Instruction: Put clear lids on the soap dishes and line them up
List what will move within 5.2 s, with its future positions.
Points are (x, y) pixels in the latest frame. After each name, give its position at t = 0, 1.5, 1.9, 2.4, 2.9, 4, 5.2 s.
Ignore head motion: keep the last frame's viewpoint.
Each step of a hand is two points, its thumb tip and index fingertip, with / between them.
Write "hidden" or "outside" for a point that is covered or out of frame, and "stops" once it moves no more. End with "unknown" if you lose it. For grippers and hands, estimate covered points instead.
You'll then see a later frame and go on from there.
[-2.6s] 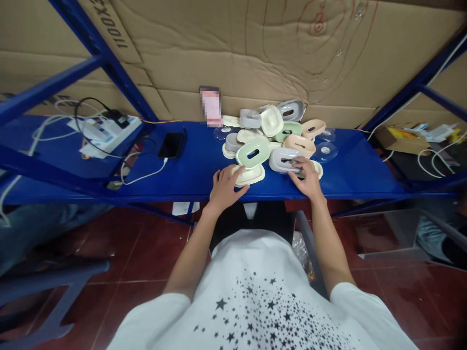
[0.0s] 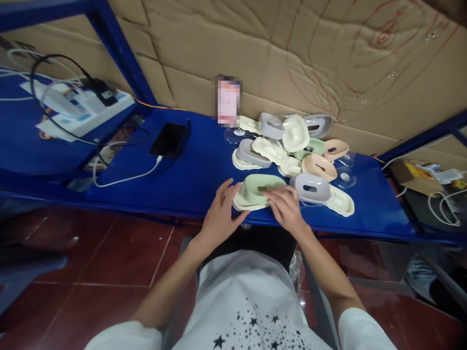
green soap dish: (263, 189) (257, 190) (260, 190) (262, 192) (258, 191) (208, 189) (194, 179)
clear lid with sticker: hidden hidden (287, 154) (261, 197) (258, 193) (210, 186) (195, 176)
gray soap dish: (250, 153) (250, 153) (250, 153) (250, 153) (250, 153) (250, 153) (245, 166)
cream soap dish base: (269, 150) (269, 150) (269, 150) (269, 150) (269, 150) (269, 150) (239, 202)
left hand: (246, 208)/(240, 183) (268, 166)/(282, 154) (286, 151)/(288, 148) (249, 196)/(253, 196) (254, 217)/(248, 178) (206, 206)/(193, 179) (230, 222)/(237, 210)
right hand: (270, 202)/(259, 194) (258, 203)/(255, 193) (263, 202)/(261, 188) (263, 209)/(264, 188) (257, 210)/(260, 187) (266, 195)/(261, 176) (250, 181)/(247, 173)

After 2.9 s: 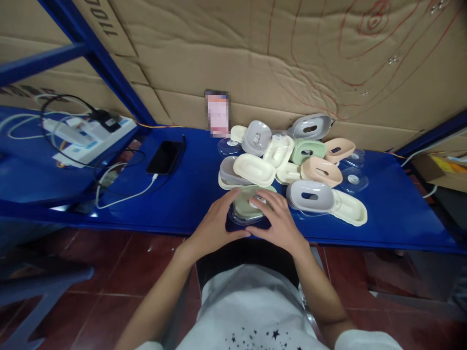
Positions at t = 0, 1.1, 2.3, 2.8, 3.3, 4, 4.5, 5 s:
green soap dish: (250, 203) (199, 204) (183, 196) stops
clear lid with sticker: (250, 206) (199, 201) (184, 192) stops
gray soap dish: (230, 171) (230, 171) (236, 179) (237, 215) (233, 219) (240, 216) stops
cream soap dish base: (254, 170) (254, 170) (233, 218) hidden hidden hidden hidden hidden
clear lid with sticker: hidden hidden hidden hidden hidden (272, 142) (240, 210) (243, 213)
left hand: (247, 232)/(238, 190) (196, 222)/(182, 195) (222, 238)/(228, 226) (228, 236)/(229, 213) (221, 236)/(223, 219) (230, 233)/(225, 210) (230, 231)/(213, 201) (234, 234)/(225, 208)
right hand: (249, 225)/(250, 200) (258, 207)/(250, 188) (242, 192)/(239, 185) (255, 230)/(244, 225) (251, 193)/(245, 187) (275, 146)/(272, 133) (257, 227)/(243, 219) (259, 232)/(244, 227)

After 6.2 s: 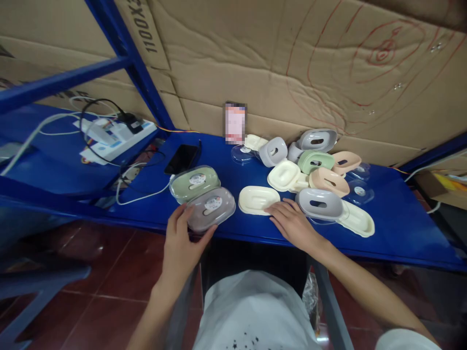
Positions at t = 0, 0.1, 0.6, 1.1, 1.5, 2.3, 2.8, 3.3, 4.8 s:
gray soap dish: (211, 209) (214, 202) stops
clear lid with sticker: (212, 205) (214, 198) stops
cream soap dish base: (259, 200) (260, 209) (262, 214) (262, 215) (260, 214) (258, 213) (257, 212) hidden hidden
gray soap dish: (273, 152) (273, 152) (275, 152) (266, 158) (260, 158) (263, 157) (264, 154) (258, 210) (261, 216)
left hand: (213, 223)/(196, 204) (217, 217)/(198, 197) (253, 232)/(257, 227) (252, 233)/(256, 227) (246, 232)/(251, 224) (246, 233)/(251, 224) (243, 232)/(248, 224) (246, 235)/(247, 215) (252, 234)/(250, 221)
right hand: (272, 218)/(262, 212) (275, 226)/(264, 220) (275, 168)/(274, 159) (272, 172)/(267, 156) (276, 167)/(264, 164) (271, 162)/(267, 157) (275, 147)/(272, 142) (263, 196)/(257, 195) (258, 163)/(261, 141)

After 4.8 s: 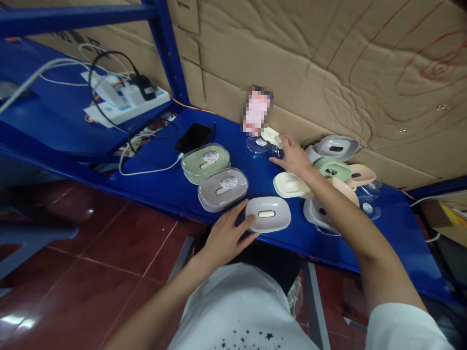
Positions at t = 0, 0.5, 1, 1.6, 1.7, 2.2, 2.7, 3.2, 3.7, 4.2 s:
gray soap dish: (267, 214) (268, 219) (266, 221) (267, 222) (268, 221) (272, 196) (270, 187) (273, 173) stops
clear lid with sticker: (273, 151) (290, 190) (267, 216) (268, 220) (270, 219) (273, 194) (272, 184) (276, 169) stops
gray soap dish: (321, 213) (321, 213) (321, 213) (321, 213) (321, 213) (321, 213) (321, 213) (321, 213) (321, 213) (336, 212)
cream soap dish base: (271, 136) (271, 136) (271, 136) (271, 136) (271, 136) (271, 136) (288, 134) (298, 192) (306, 246) (299, 234)
clear lid with sticker: hidden hidden hidden hidden hidden hidden (277, 145) (279, 207) (271, 210) (262, 200)
left hand: (254, 231)/(254, 217) (252, 234)/(253, 208) (250, 235)/(255, 206) (250, 235)/(258, 210) (252, 234)/(257, 209) (271, 229)/(278, 213) (271, 217)/(275, 200) (275, 215)/(274, 189) (257, 214)/(268, 203) (275, 244)/(279, 233)
right hand: (270, 159)/(277, 135) (301, 192)/(295, 188) (276, 247)/(268, 229) (277, 243)/(262, 242) (276, 243)/(265, 238) (274, 169)/(271, 159) (290, 143)/(288, 133) (298, 216)/(290, 213) (307, 264)/(300, 262) (318, 231)/(317, 215)

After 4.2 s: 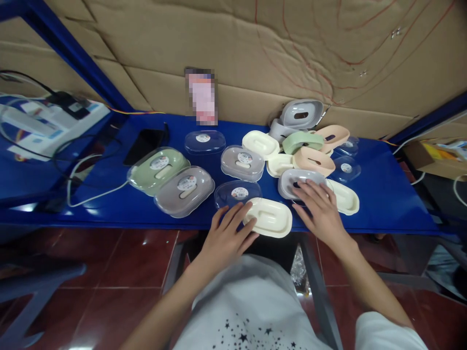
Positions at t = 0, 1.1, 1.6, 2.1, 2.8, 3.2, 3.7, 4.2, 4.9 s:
gray soap dish: (301, 185) (268, 219) (264, 221) (265, 221) (248, 224) (247, 226) (242, 229) (240, 231) (231, 230)
clear lid with sticker: hidden (306, 192) (305, 192) (282, 204) (252, 218) (252, 219) (249, 222) (247, 223) (237, 225)
clear lid with sticker: (238, 195) (238, 195) (238, 195) (238, 195) (238, 195) (238, 195) (238, 195) (238, 195) (258, 188)
left hand: (254, 231)/(255, 220) (251, 237)/(256, 223) (247, 236)/(250, 224) (251, 235)/(250, 207) (248, 235)/(255, 220) (247, 235)/(253, 218) (249, 240)/(246, 205) (249, 239)/(245, 204) (224, 249)/(222, 225)
right hand: (296, 207)/(290, 191) (268, 242)/(254, 231) (312, 208)/(306, 200) (283, 184)/(274, 188) (253, 220)/(246, 199) (252, 220)/(242, 201) (251, 218)/(240, 203) (247, 219)/(239, 207) (271, 207)/(262, 190)

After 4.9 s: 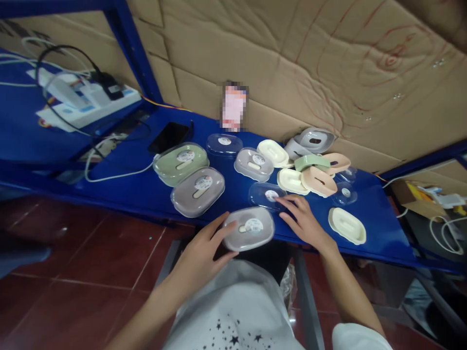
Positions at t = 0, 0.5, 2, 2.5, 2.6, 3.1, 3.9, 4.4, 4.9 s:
gray soap dish: (249, 228) (262, 193) stops
clear lid with sticker: (251, 226) (262, 189) stops
clear lid with sticker: (269, 195) (286, 222) (265, 172) (299, 198) (301, 201) (297, 212) (298, 211) (293, 179) (290, 172)
peach soap dish: (319, 181) (319, 181) (304, 207) (293, 210) (293, 212) (295, 216) (295, 213) (291, 181) (287, 176)
cream soap dish base: (293, 181) (293, 181) (293, 181) (293, 181) (293, 181) (293, 181) (293, 181) (293, 181) (306, 215)
left hand: (232, 248)/(235, 224) (258, 221)/(273, 207) (263, 191)/(266, 178) (284, 216)/(296, 202) (286, 218)/(298, 206) (285, 230)/(293, 220) (282, 230)/(293, 215) (254, 218)/(263, 201) (271, 228)/(287, 213)
right hand: (281, 215)/(274, 198) (312, 222)/(304, 206) (305, 224)/(296, 213) (294, 233)/(283, 220) (293, 234)/(283, 223) (306, 233)/(310, 212) (304, 230)/(307, 210) (302, 201)/(305, 182) (319, 231)/(313, 215)

